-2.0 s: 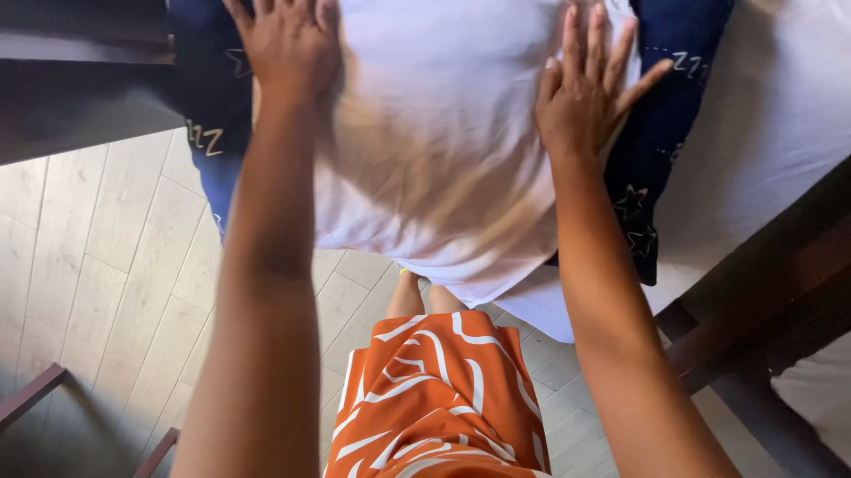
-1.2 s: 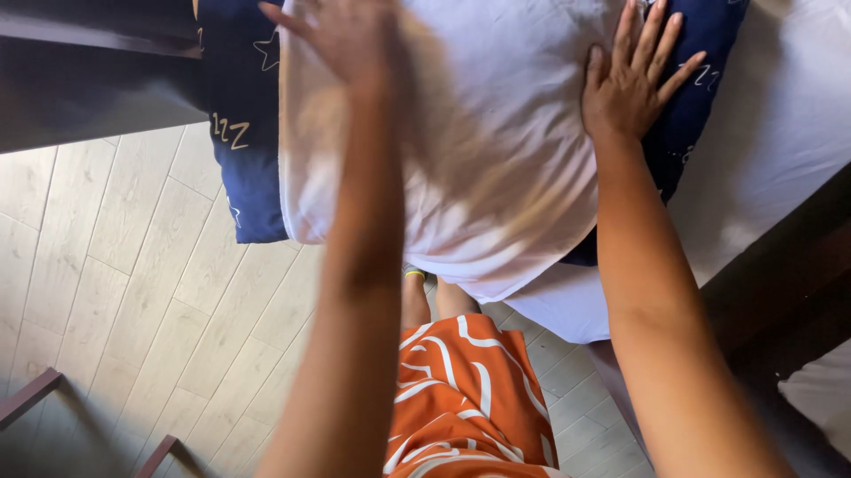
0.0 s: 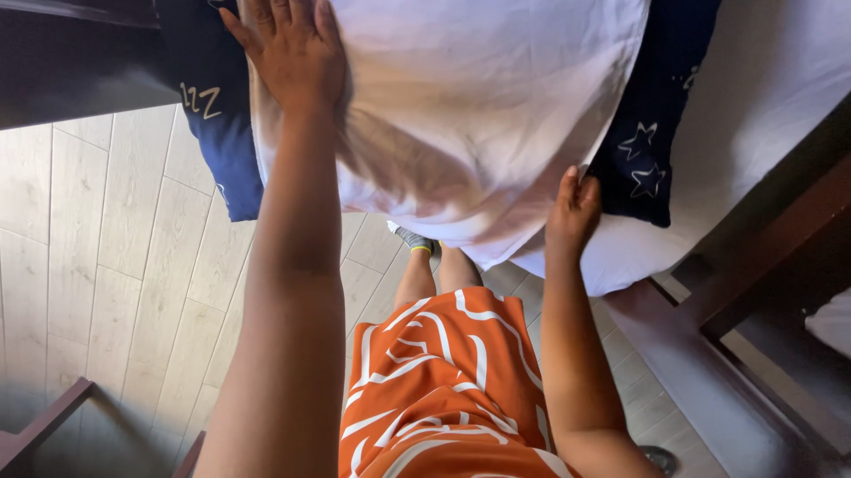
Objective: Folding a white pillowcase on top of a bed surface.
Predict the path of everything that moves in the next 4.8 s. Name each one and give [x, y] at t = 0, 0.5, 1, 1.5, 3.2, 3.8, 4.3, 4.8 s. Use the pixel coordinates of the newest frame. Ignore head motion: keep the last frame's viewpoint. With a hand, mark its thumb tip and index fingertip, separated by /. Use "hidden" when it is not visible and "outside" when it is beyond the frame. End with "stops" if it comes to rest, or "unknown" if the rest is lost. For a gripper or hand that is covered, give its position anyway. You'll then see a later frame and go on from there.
white pillowcase: [452, 113] [454, 134] [454, 125] [442, 118] [454, 131] [446, 121] [412, 118] [436, 117]
left hand: [323, 3]/outside [327, 9]/outside [326, 16]/[322, 9] [578, 155]/[580, 108] [459, 46]/[462, 19] [356, 13]/outside [494, 50]/[491, 33] [302, 105]/[270, 57]
right hand: [571, 170]/[569, 191] [591, 169]/[616, 157] [572, 108]/[612, 71] [590, 111]/[620, 79] [550, 66]/[584, 19] [469, 32]/outside unknown

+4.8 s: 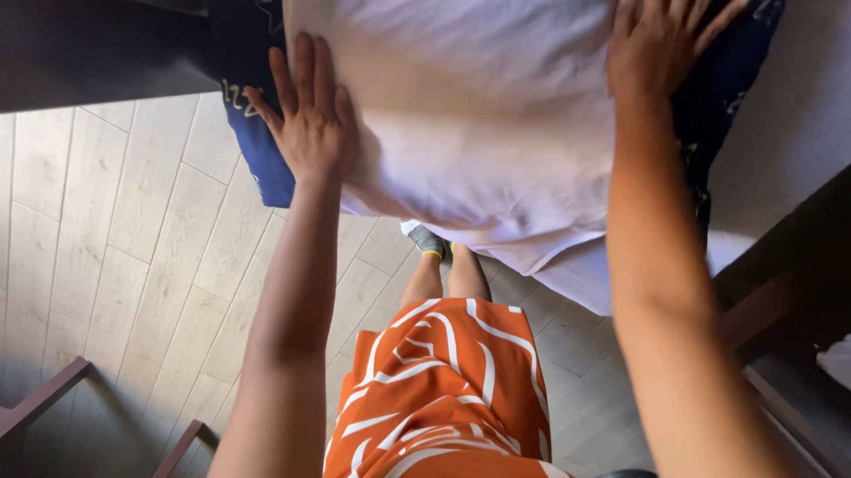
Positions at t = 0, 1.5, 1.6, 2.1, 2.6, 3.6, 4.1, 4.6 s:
white pillowcase: [472, 113] [489, 121] [486, 94] [488, 71] [499, 90] [486, 82] [445, 84] [470, 86]
left hand: [344, 90]/[319, 40] [241, 107]/[228, 55] [249, 5]/outside [492, 3]/outside [483, 21]/outside [345, 4]/outside [554, 47]/outside unknown

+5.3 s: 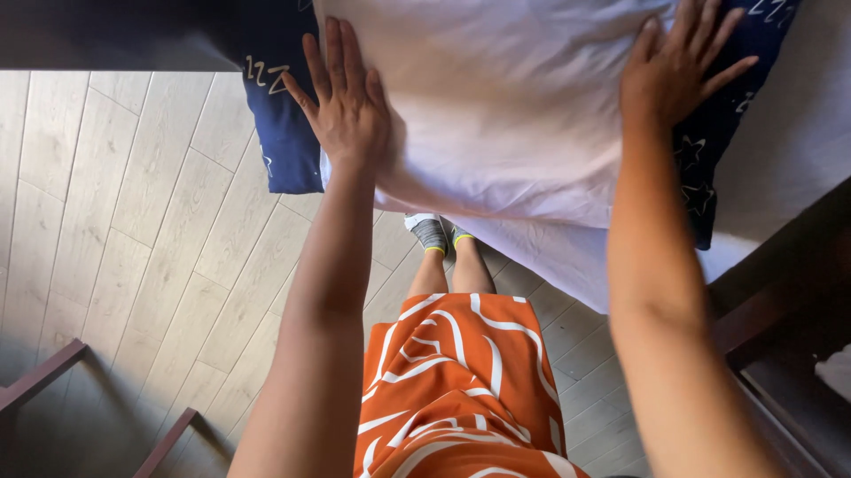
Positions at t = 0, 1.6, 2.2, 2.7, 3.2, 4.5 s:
white pillowcase: [492, 106] [535, 74] [704, 2] outside [590, 4] [508, 60]
left hand: [370, 73]/[341, 29] outside [329, 17]/[320, 16] unknown
right hand: [646, 30]/outside [792, 56]/[805, 29] [699, 75]/[701, 74] outside [692, 114]/[696, 100] [627, 137]/[639, 163]

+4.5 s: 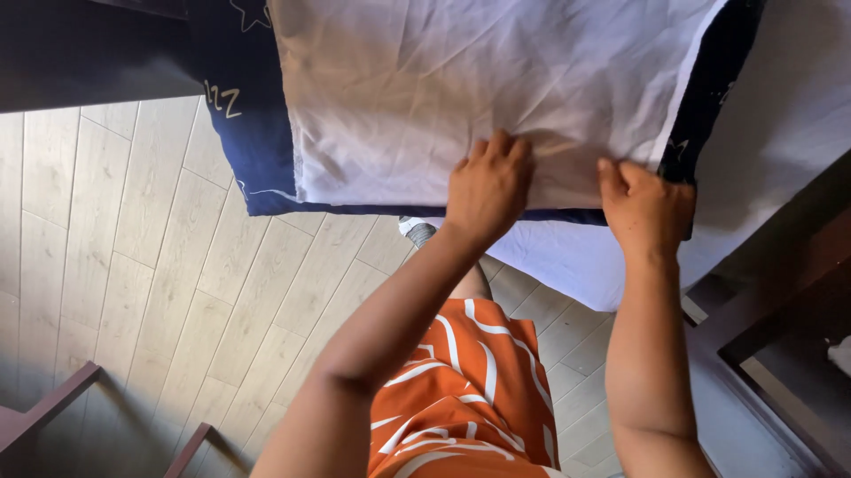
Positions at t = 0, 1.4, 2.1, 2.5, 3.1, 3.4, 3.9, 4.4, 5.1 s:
white pillowcase: [479, 93] [474, 103] [457, 103] [485, 105] [481, 112] [475, 118] [476, 125] [492, 119] [490, 113]
left hand: [528, 167]/[524, 151] [370, 116]/[332, 79] [545, 116]/[560, 65] unknown
right hand: [601, 167]/[616, 191] [522, 120]/[553, 80] [582, 119]/[628, 89] [582, 119]/[620, 86] [584, 125]/[626, 94] [590, 135]/[623, 88] [488, 147]/[506, 108] [558, 149]/[598, 116] [546, 139]/[584, 91]

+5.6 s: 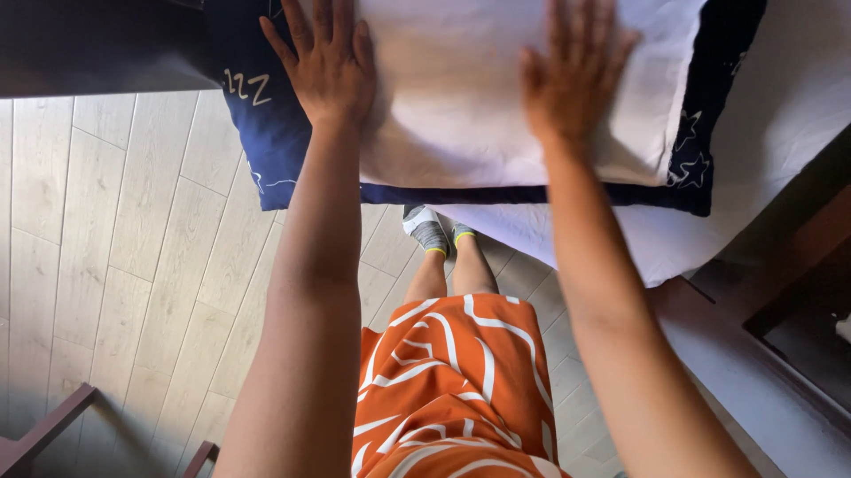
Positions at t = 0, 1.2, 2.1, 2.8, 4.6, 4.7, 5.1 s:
white pillowcase: [485, 90] [482, 83] [466, 125] [459, 123] [453, 112] [459, 109] [451, 110]
left hand: [361, 28]/outside [342, 73]/[276, 42] [333, 210]/[298, 185] [367, 78]/[337, 32] unknown
right hand: [520, 52]/[556, 0] [633, 78]/[673, 81] [599, 199]/[620, 177] [552, 91]/[596, 48] [569, 48]/[619, 2] [601, 37]/[658, 5] [667, 45]/[664, 48]

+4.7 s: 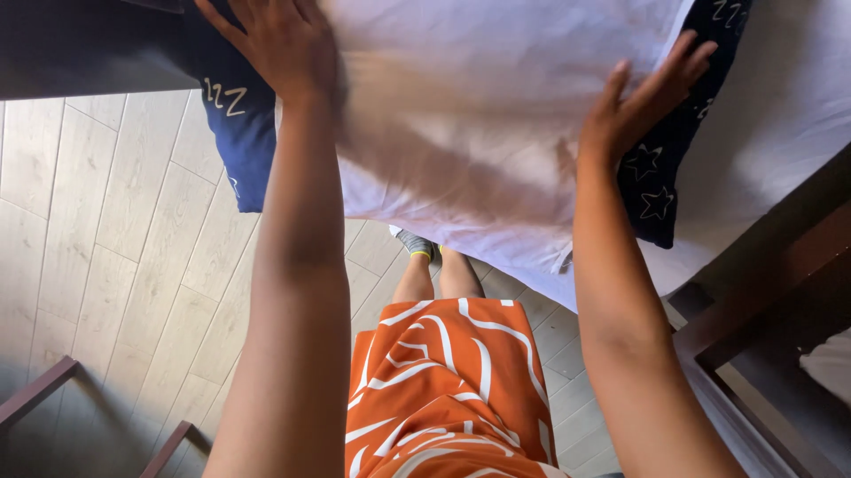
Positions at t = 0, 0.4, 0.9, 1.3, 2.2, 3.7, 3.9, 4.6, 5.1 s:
white pillowcase: [472, 119] [466, 121] [467, 152] [453, 149] [478, 151] [464, 155] [459, 156] [459, 155] [449, 153]
left hand: outside [270, 27]/[279, 39] [310, 224]/[304, 230] [603, 135]/[597, 67] [321, 65]/[291, 20] [351, 104]/[330, 52] [351, 97]/[324, 49] [363, 100]/[340, 51] [521, 183]/[525, 141]
right hand: [614, 58]/[670, 32] [679, 73]/[674, 75] [625, 236]/[630, 236] [566, 97]/[597, 46] [416, 103]/[435, 46] [605, 54]/[643, 11] [582, 78]/[630, 29] [568, 131]/[603, 89] [582, 128]/[616, 89]

